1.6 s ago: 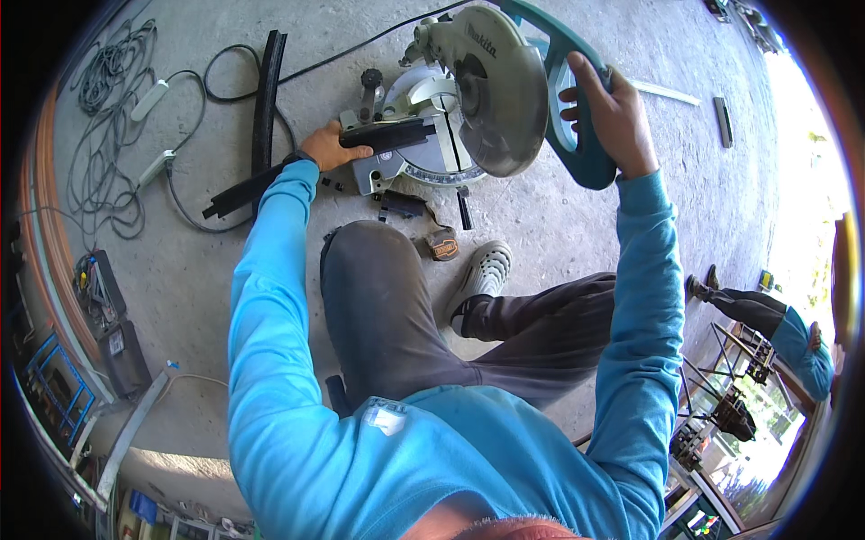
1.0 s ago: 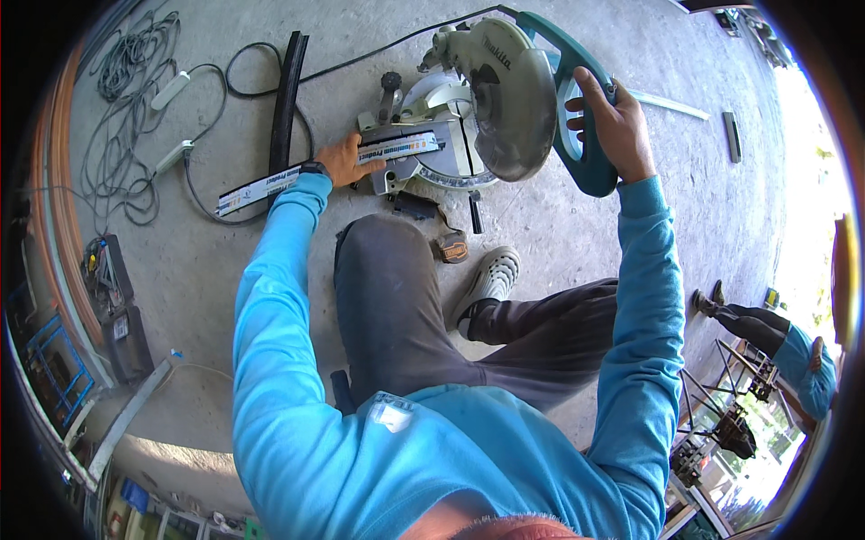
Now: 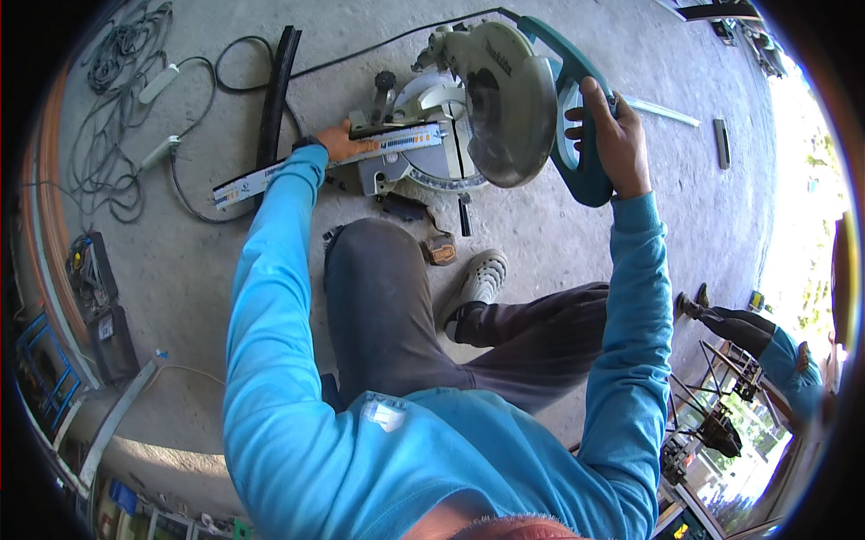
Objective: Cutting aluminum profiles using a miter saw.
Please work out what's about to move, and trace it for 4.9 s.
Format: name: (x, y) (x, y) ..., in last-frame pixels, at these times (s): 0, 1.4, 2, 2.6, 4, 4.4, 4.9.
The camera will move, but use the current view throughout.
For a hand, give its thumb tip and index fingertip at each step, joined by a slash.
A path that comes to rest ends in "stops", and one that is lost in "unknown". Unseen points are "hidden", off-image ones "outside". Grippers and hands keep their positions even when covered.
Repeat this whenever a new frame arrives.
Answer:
right hand: (587, 85)/(581, 99) (598, 161)/(555, 169) (592, 167)/(552, 170) (592, 169)/(552, 173) (588, 171)/(550, 175) (588, 172)/(550, 175) (593, 163)/(552, 169)

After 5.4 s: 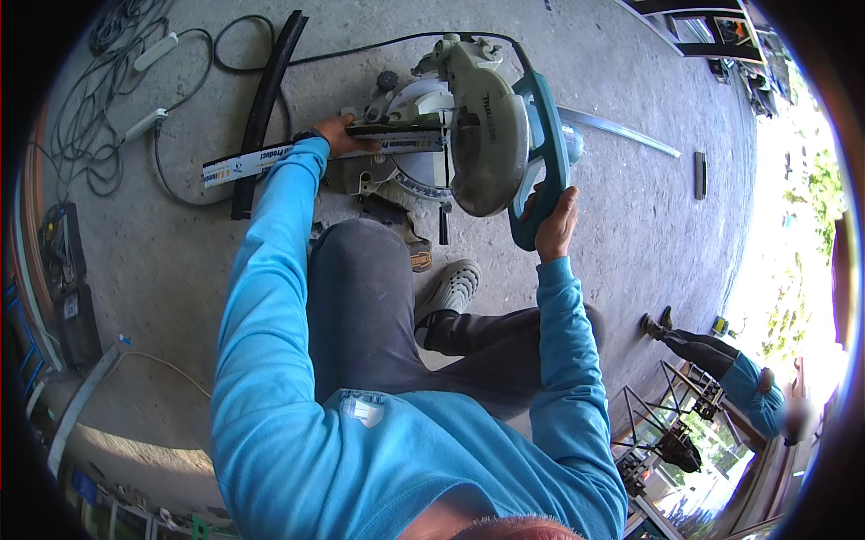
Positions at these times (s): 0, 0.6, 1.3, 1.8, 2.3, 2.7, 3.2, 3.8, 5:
long black aluminum profile with label film: (324, 146) (326, 145) (326, 146) (329, 145) (323, 147) (326, 147) (310, 159) (311, 180) (323, 154)
Makita miter saw: (484, 134) (483, 134) (482, 135) (482, 136) (476, 135) (476, 136) (483, 131) (502, 122) (494, 135)
left hand: (374, 150)/(357, 127) (375, 150)/(358, 128) (375, 149)/(357, 128) (375, 149)/(357, 126) (377, 150)/(354, 125) (378, 149)/(356, 123) (347, 159)/(331, 137) (332, 194)/(325, 158) (354, 145)/(343, 127)

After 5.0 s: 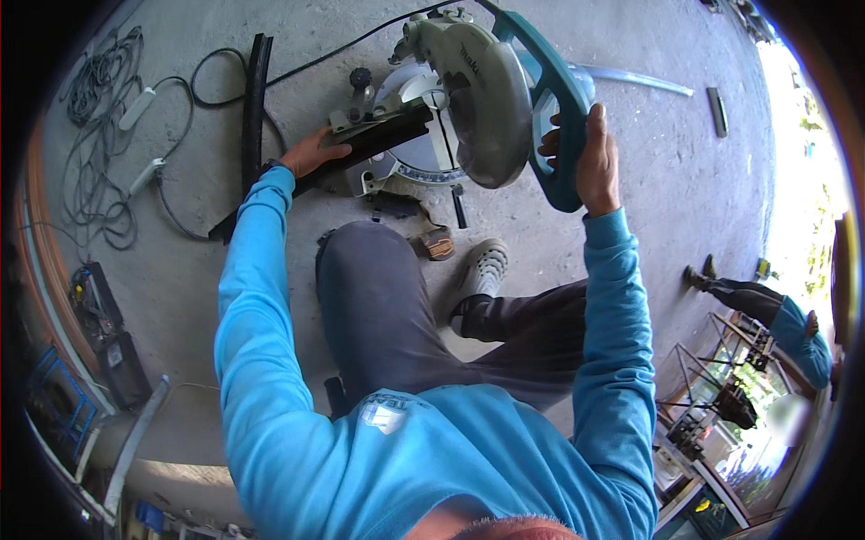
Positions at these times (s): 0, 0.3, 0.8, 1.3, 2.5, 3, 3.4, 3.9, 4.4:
long black aluminum profile with label film: (320, 163) (300, 192) (308, 169) (321, 156) stops
left hand: (348, 149)/(336, 133) (332, 168)/(324, 184) (352, 160)/(329, 139) (373, 150)/(343, 125) stops
right hand: (604, 110)/(554, 121) (605, 109)/(555, 125) (601, 108)/(552, 124) (601, 118)/(556, 136) (589, 144)/(546, 153) stops

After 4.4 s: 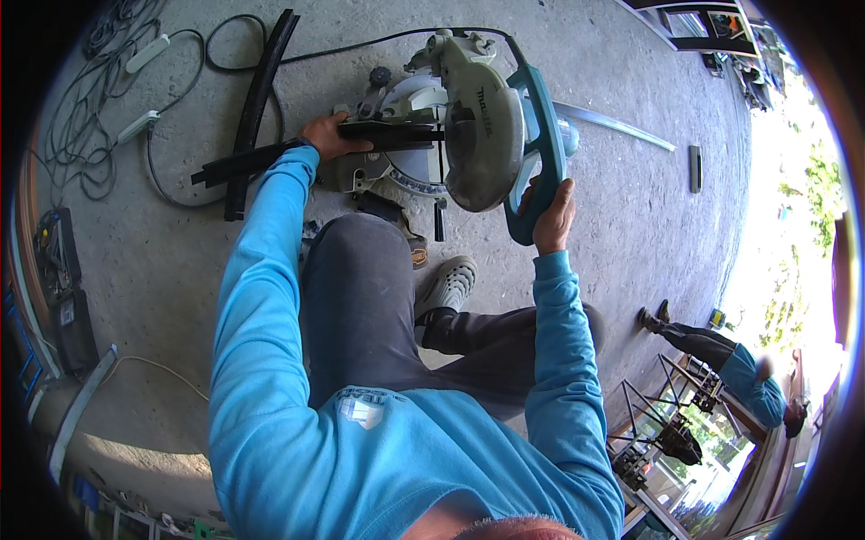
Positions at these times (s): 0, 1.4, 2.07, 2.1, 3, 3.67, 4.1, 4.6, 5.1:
long black aluminum profile with label film: (318, 144) (305, 235) (256, 241) (255, 243) (350, 362) (394, 414) (393, 401) (391, 400) (398, 384)
short black aluminum profile piece: (378, 207) (378, 207) (375, 205) (373, 204) (551, 322) (535, 388) (528, 381) (518, 385) (528, 388)
left hand: (367, 147)/(346, 121) (318, 189)/(322, 203) (260, 234)/(261, 230) (257, 238)/(258, 234) (354, 409)/(317, 328) (371, 444)/(380, 391) (380, 442)/(371, 376) (373, 436)/(381, 380) (381, 420)/(390, 361)
right hand: (574, 181)/(533, 183) (607, 120)/(566, 120) (381, 218)/(386, 205) (380, 217)/(386, 202) (525, 333)/(549, 305) (520, 370)/(548, 367) (511, 374)/(537, 363) (504, 378)/(525, 365) (509, 387)/(532, 371)

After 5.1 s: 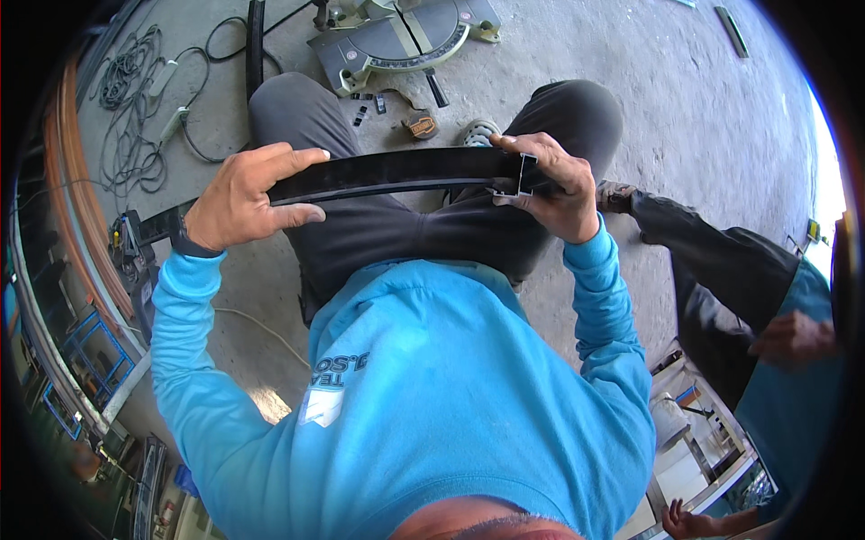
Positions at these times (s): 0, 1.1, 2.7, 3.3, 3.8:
long black aluminum profile with label film: (331, 180) (433, 88) (398, 108) (372, 97) (407, 124)
short black aluminum profile piece: (512, 174) (615, 145) (597, 136) (551, 129) (572, 165)
left hand: (317, 222)/(318, 156) (430, 60)/(441, 15) (247, 203)/(243, 197) (365, 123)/(374, 72) (383, 145)/(383, 102)
right hand: (508, 197)/(503, 145) (620, 140)/(619, 120) (595, 137)/(605, 107) (531, 156)/(555, 114) (542, 189)/(572, 142)

